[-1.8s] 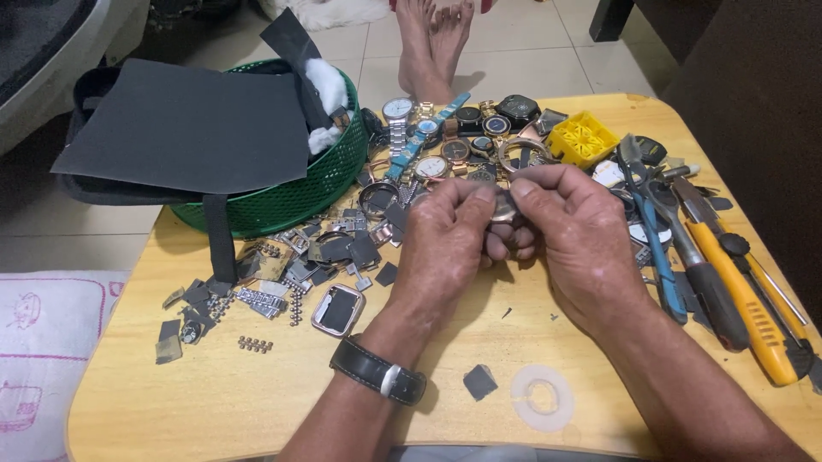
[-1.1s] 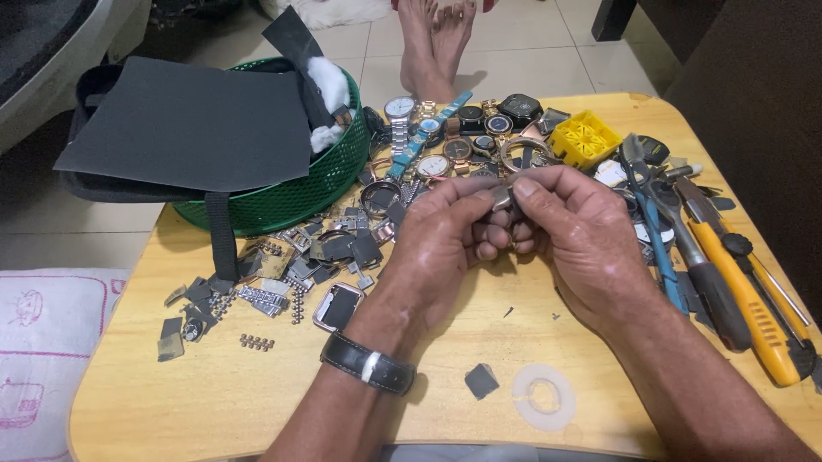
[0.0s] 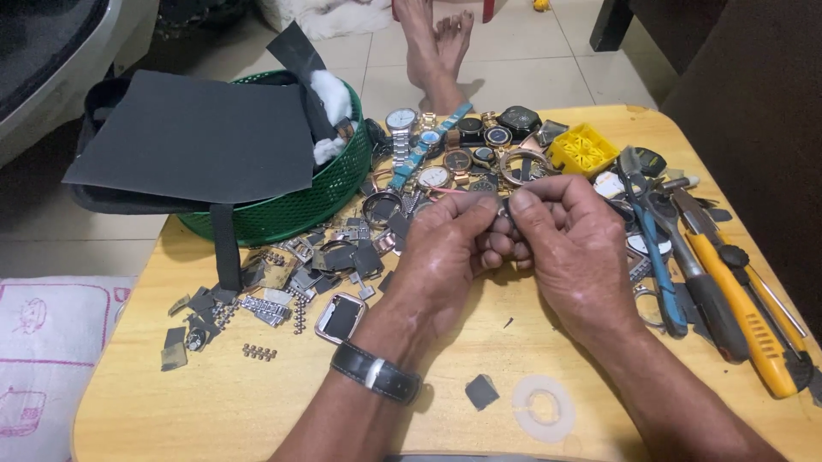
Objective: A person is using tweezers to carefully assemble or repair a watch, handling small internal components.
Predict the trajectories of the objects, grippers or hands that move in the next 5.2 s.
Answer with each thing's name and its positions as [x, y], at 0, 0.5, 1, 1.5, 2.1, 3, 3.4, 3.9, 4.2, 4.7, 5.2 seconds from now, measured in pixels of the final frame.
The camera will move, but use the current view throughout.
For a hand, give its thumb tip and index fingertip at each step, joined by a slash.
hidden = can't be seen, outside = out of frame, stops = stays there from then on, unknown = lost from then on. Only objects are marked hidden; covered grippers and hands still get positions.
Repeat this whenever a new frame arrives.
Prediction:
small folded dark sandpaper piece: [507, 205] [517, 200] [506, 206] [509, 203] [506, 206] [517, 202] [523, 197] [524, 198] [527, 197] [523, 201] [515, 203]
left hand: [490, 202]/[501, 199] [490, 206]/[505, 197] [486, 205]/[504, 196] [494, 202]/[511, 196] [490, 202]/[493, 212] [494, 204]/[519, 192] [495, 205]/[516, 198] [496, 208]/[516, 202] [497, 207]/[517, 202] [491, 206]/[511, 193] [493, 205]/[511, 191]
right hand: [517, 204]/[517, 191] [526, 200]/[528, 184] [515, 210]/[514, 190] [517, 201]/[524, 189] [514, 204]/[516, 191] [526, 198]/[519, 188] [531, 192]/[524, 176] [535, 192]/[527, 181] [535, 192]/[531, 181] [532, 194]/[527, 183] [526, 198]/[522, 189]

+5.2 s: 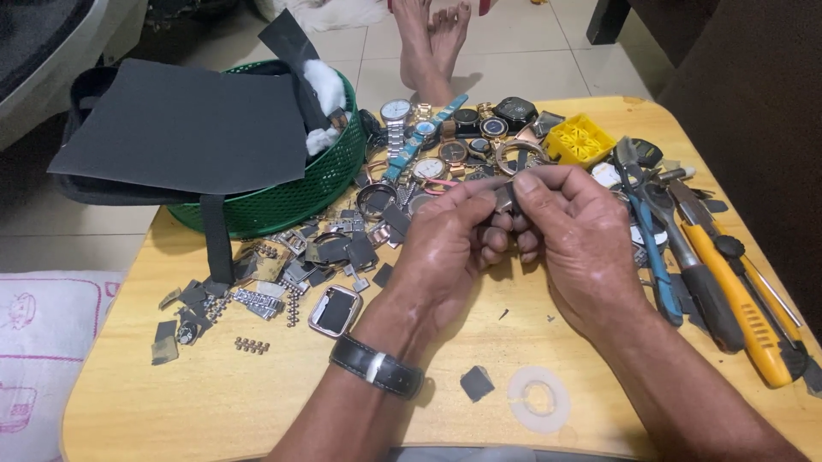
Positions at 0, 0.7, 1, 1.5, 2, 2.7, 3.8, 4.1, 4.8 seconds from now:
left hand: [489, 195]/[508, 181] [491, 195]/[511, 184] [485, 194]/[505, 180] [483, 193]/[503, 181] [486, 193]/[506, 179] [483, 189]/[490, 190] [488, 201]/[492, 197] [487, 201]/[490, 193] [487, 200]/[497, 189]

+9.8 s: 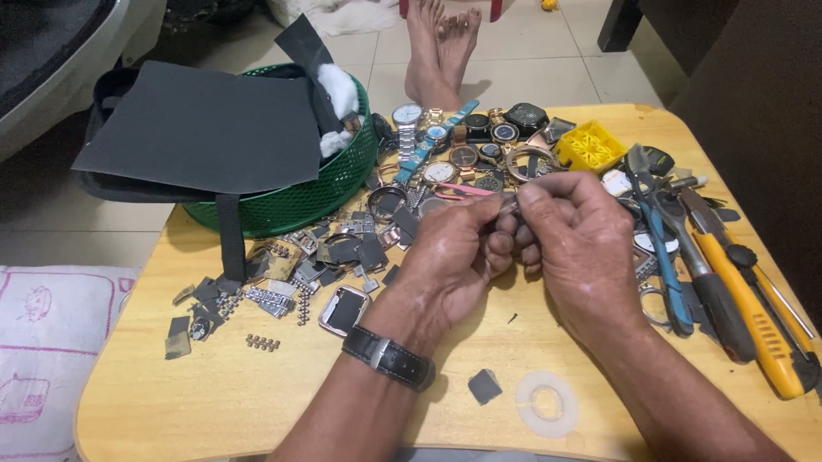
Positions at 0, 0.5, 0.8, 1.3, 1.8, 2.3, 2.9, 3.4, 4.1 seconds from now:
small folded dark sandpaper piece: [518, 198] [516, 200] [524, 193] [516, 199] [526, 192] [514, 201] [525, 194] [551, 192] [527, 197]
left hand: [495, 204]/[503, 208] [497, 204]/[498, 206] [504, 205]/[505, 208] [497, 205]/[505, 202] [497, 206]/[506, 205] [496, 206]/[503, 203] [495, 203]/[503, 203] [494, 194]/[509, 192] [497, 196]/[509, 196]
right hand: [523, 188]/[529, 185] [524, 188]/[525, 182] [531, 180]/[530, 185] [524, 185]/[525, 185] [536, 180]/[536, 180] [523, 186]/[526, 186] [537, 180]/[540, 180] [567, 170]/[564, 176] [534, 179]/[534, 181]

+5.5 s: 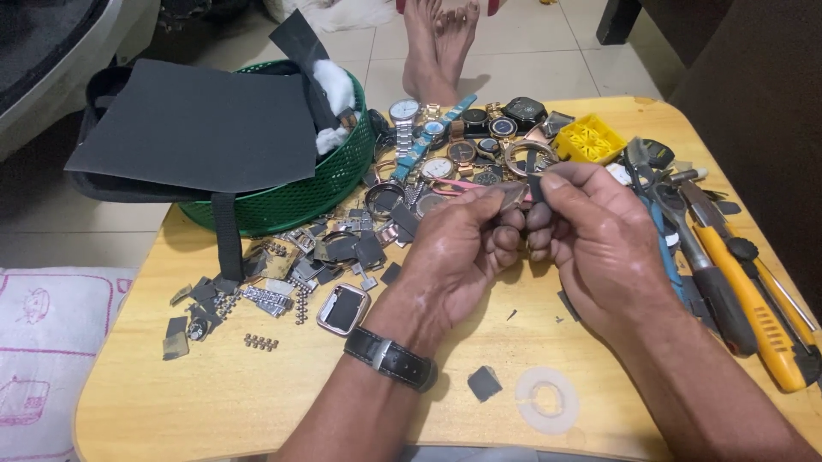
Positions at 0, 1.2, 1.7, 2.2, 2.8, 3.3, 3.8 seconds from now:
right hand: [554, 183]/[539, 170] [538, 183]/[536, 183] [541, 183]/[537, 181] [541, 183]/[535, 182] [538, 186]/[533, 183] [546, 180]/[544, 179] [534, 181]/[534, 181]

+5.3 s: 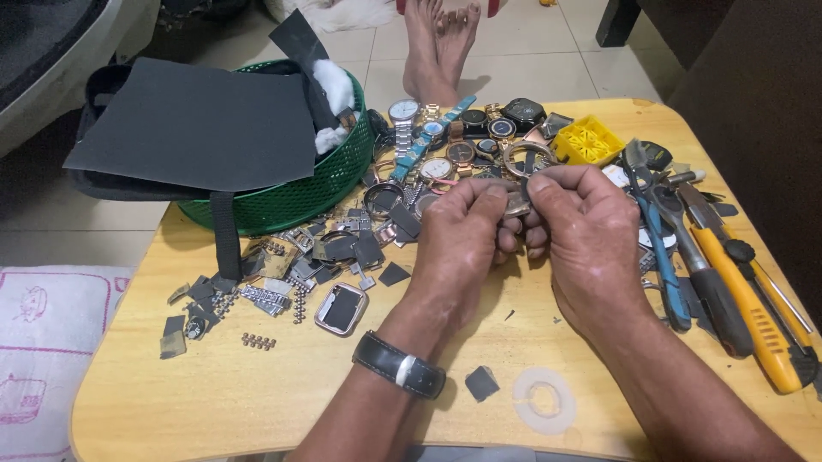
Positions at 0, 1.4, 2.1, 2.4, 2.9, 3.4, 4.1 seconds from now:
left hand: [499, 192]/[515, 189] [496, 196]/[504, 200] [503, 196]/[512, 198] [498, 197]/[508, 194] [495, 198]/[506, 194] [503, 192]/[506, 189] [517, 190]/[527, 197]
right hand: [532, 176]/[534, 175] [532, 182]/[533, 176] [535, 181]/[526, 175] [529, 186]/[524, 179] [525, 189]/[522, 182] [521, 192]/[515, 187] [532, 190]/[527, 178]

